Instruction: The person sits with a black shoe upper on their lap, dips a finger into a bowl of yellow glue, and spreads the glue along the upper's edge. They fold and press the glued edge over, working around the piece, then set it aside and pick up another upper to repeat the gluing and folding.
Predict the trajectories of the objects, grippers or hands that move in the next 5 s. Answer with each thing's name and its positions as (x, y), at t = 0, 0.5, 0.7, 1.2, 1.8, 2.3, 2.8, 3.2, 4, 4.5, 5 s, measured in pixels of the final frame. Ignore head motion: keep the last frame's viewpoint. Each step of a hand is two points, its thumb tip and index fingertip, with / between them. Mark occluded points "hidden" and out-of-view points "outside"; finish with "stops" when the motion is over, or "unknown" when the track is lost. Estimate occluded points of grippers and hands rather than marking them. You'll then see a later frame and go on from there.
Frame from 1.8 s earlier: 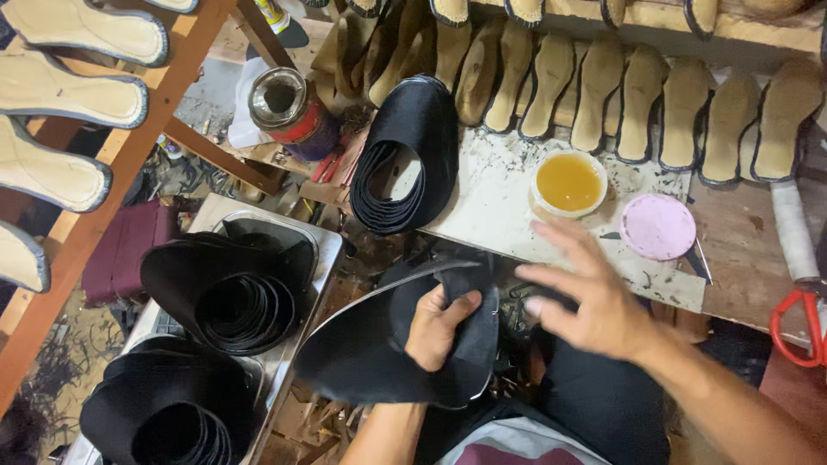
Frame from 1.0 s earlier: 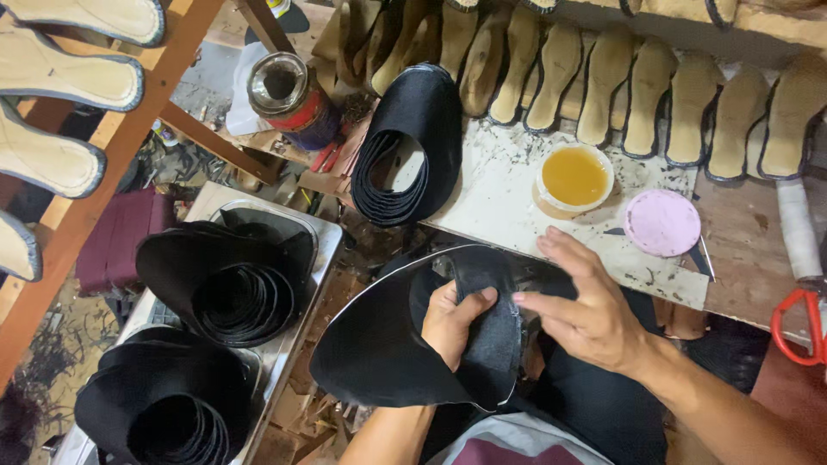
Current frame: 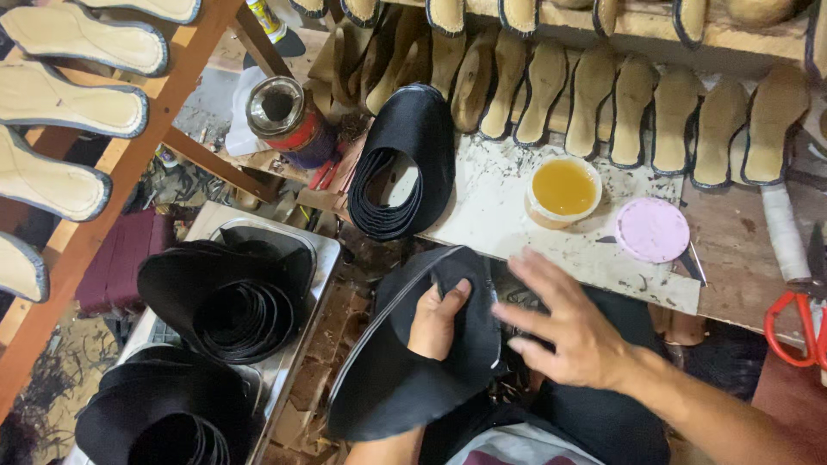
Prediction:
black shoe upper: (413, 346) (447, 362) (454, 359) (439, 331) (446, 330) (455, 335) (473, 335) (467, 340) (463, 332) (444, 312) (440, 312)
left hand: (464, 284)/(476, 278) (448, 282)/(463, 274) (450, 279)/(463, 269) (423, 267)/(420, 240) (452, 267)/(470, 258) (458, 263)/(486, 262) (473, 289)/(494, 302) (478, 302)/(494, 296) (465, 285)/(480, 285) (468, 302)/(480, 302) (462, 301)/(478, 309)
right hand: (518, 348)/(498, 310) (529, 333)/(500, 320) (533, 337)/(501, 331) (557, 239)/(566, 194) (543, 282)/(539, 257) (524, 307)/(490, 295) (517, 302)/(509, 264) (520, 308)/(491, 282) (528, 311)/(500, 297) (547, 239)/(546, 203) (553, 298)/(541, 276)

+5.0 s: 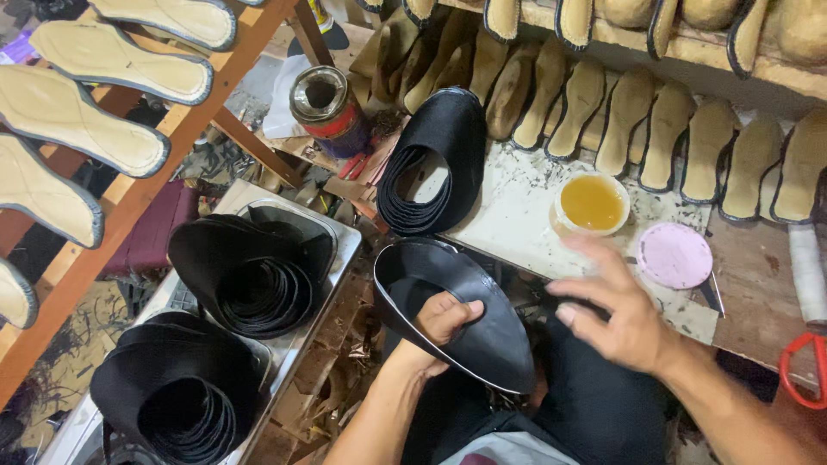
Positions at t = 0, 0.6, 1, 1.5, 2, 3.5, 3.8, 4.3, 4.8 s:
black shoe upper: (455, 314) (460, 321) (447, 359) (427, 331) (452, 333) (463, 329) (484, 336) (481, 330) (477, 324)
left hand: (478, 306)/(492, 315) (483, 310)/(498, 317) (491, 319)/(500, 289) (477, 312)/(488, 302) (496, 341)/(514, 315) (468, 288)/(478, 280) (497, 303)/(515, 290) (483, 293)/(495, 277) (493, 293)/(505, 308)
right hand: (569, 313)/(560, 290) (553, 353)/(530, 342) (547, 344)/(538, 297) (586, 250)/(597, 217) (554, 325)/(525, 305) (569, 281)/(570, 267) (547, 294)/(520, 272) (549, 302)/(523, 286) (580, 253)/(591, 221)

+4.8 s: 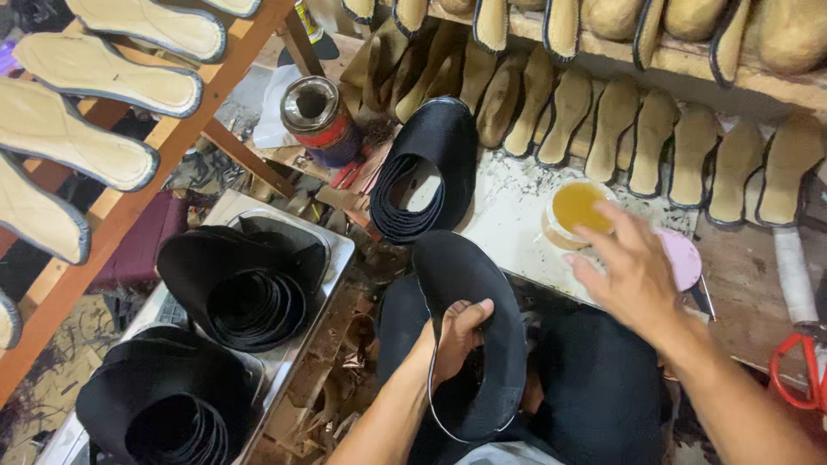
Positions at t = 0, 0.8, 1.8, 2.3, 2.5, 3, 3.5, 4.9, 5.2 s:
black shoe upper: (472, 333) (468, 328) (483, 309) (477, 326) (467, 325) (512, 350) outside outside outside
left hand: (487, 302)/(499, 316) (483, 294)/(490, 321) (478, 273)/(498, 285) (506, 306)/(519, 334) (489, 294)/(503, 321) (544, 335)/(535, 355) (616, 463)/(623, 441) (539, 392)/(556, 378) (503, 362)/(509, 343)
right hand: (573, 260)/(583, 228) (547, 348)/(515, 332) (536, 365)/(519, 359) (553, 313)/(531, 307) (568, 320)/(559, 297) (577, 451)/(630, 387) outside outside outside

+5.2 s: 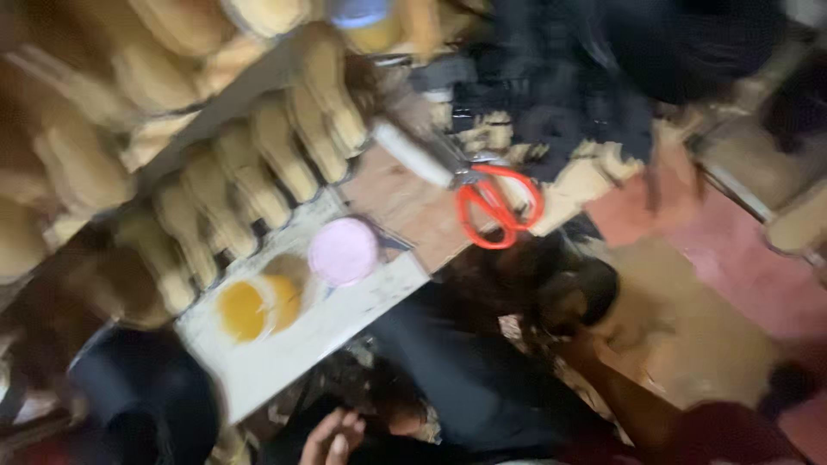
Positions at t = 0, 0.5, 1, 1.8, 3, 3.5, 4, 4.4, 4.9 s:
black shoe upper: (142, 394) (142, 394) (126, 440) outside outside outside (259, 439) (268, 436) (248, 462)
left hand: (343, 415)/(341, 387) outside/(146, 464) outside (282, 446)/(275, 443) (291, 452)/(267, 426) (268, 459)/(257, 417) (271, 437)/(263, 399) (278, 450)/(263, 405) outside/(236, 422)

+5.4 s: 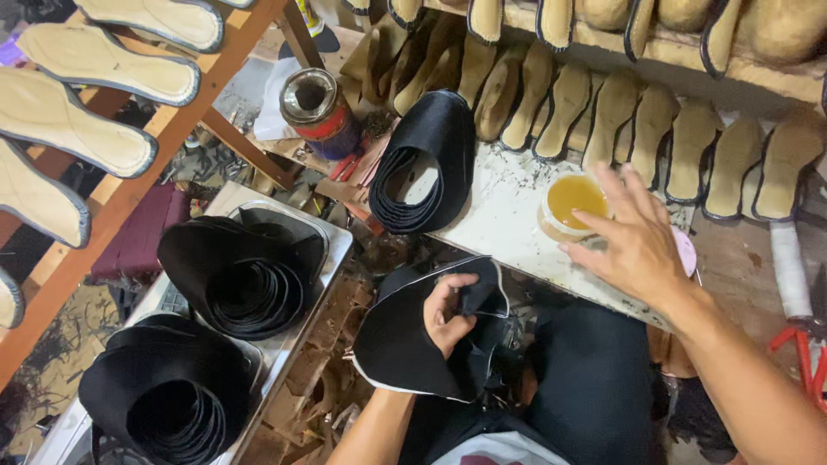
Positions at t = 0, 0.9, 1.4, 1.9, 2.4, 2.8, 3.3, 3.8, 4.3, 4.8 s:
black shoe upper: (429, 329) (473, 339) (470, 335) (452, 320) (480, 355) (480, 371) (497, 369) (449, 324) (447, 349) (465, 358)
left hand: (473, 322)/(476, 280) (494, 303)/(494, 270) (497, 308)/(493, 266) (474, 300)/(468, 256) (482, 302)/(477, 276) (491, 317)/(482, 294) (489, 327)/(490, 324) (486, 306)/(495, 294) (508, 308)/(522, 300) (488, 292)/(502, 288)
right hand: (569, 257)/(578, 218) (536, 351)/(506, 325) (538, 336)/(513, 314) (543, 342)/(517, 320) (501, 329)/(510, 281) (510, 320)/(526, 279) (551, 252)/(567, 212) (568, 272)/(573, 263) (546, 319)/(529, 288) (545, 342)/(518, 325)

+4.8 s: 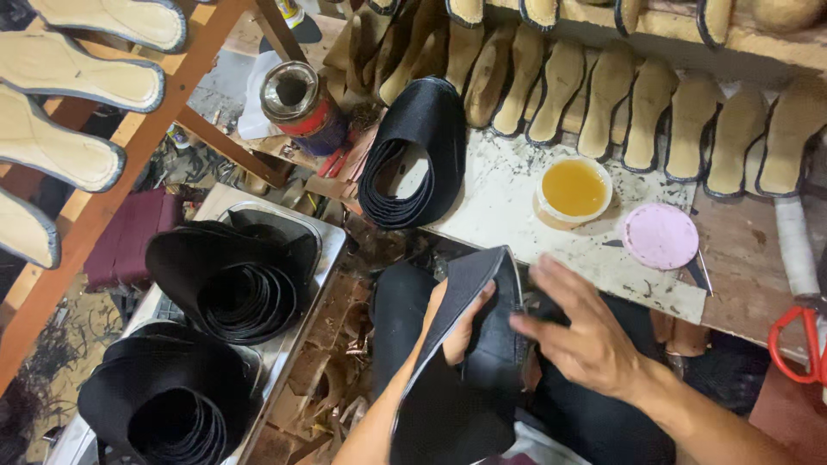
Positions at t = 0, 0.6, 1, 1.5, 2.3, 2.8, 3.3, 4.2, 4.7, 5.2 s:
black shoe upper: (463, 355) (485, 332) (460, 340) (434, 343) (470, 330) (476, 328) (463, 319) (455, 323) (461, 323) (463, 315)
left hand: (484, 286)/(498, 281) (440, 256)/(444, 237) (435, 264)/(438, 250) (464, 283)/(473, 272) (486, 274)/(494, 262) (481, 273)/(481, 283) (452, 261)/(465, 257) (476, 290)/(490, 295) (489, 291)/(507, 289) (484, 275)/(502, 279)
right hand: (544, 335)/(516, 320) (539, 306)/(535, 300) (560, 237)/(573, 197) (513, 345)/(497, 306) (521, 323)/(520, 273) (547, 310)/(518, 285) (539, 324)/(525, 282) (565, 279)/(562, 264) (558, 329)/(532, 322) (558, 323)/(533, 313)

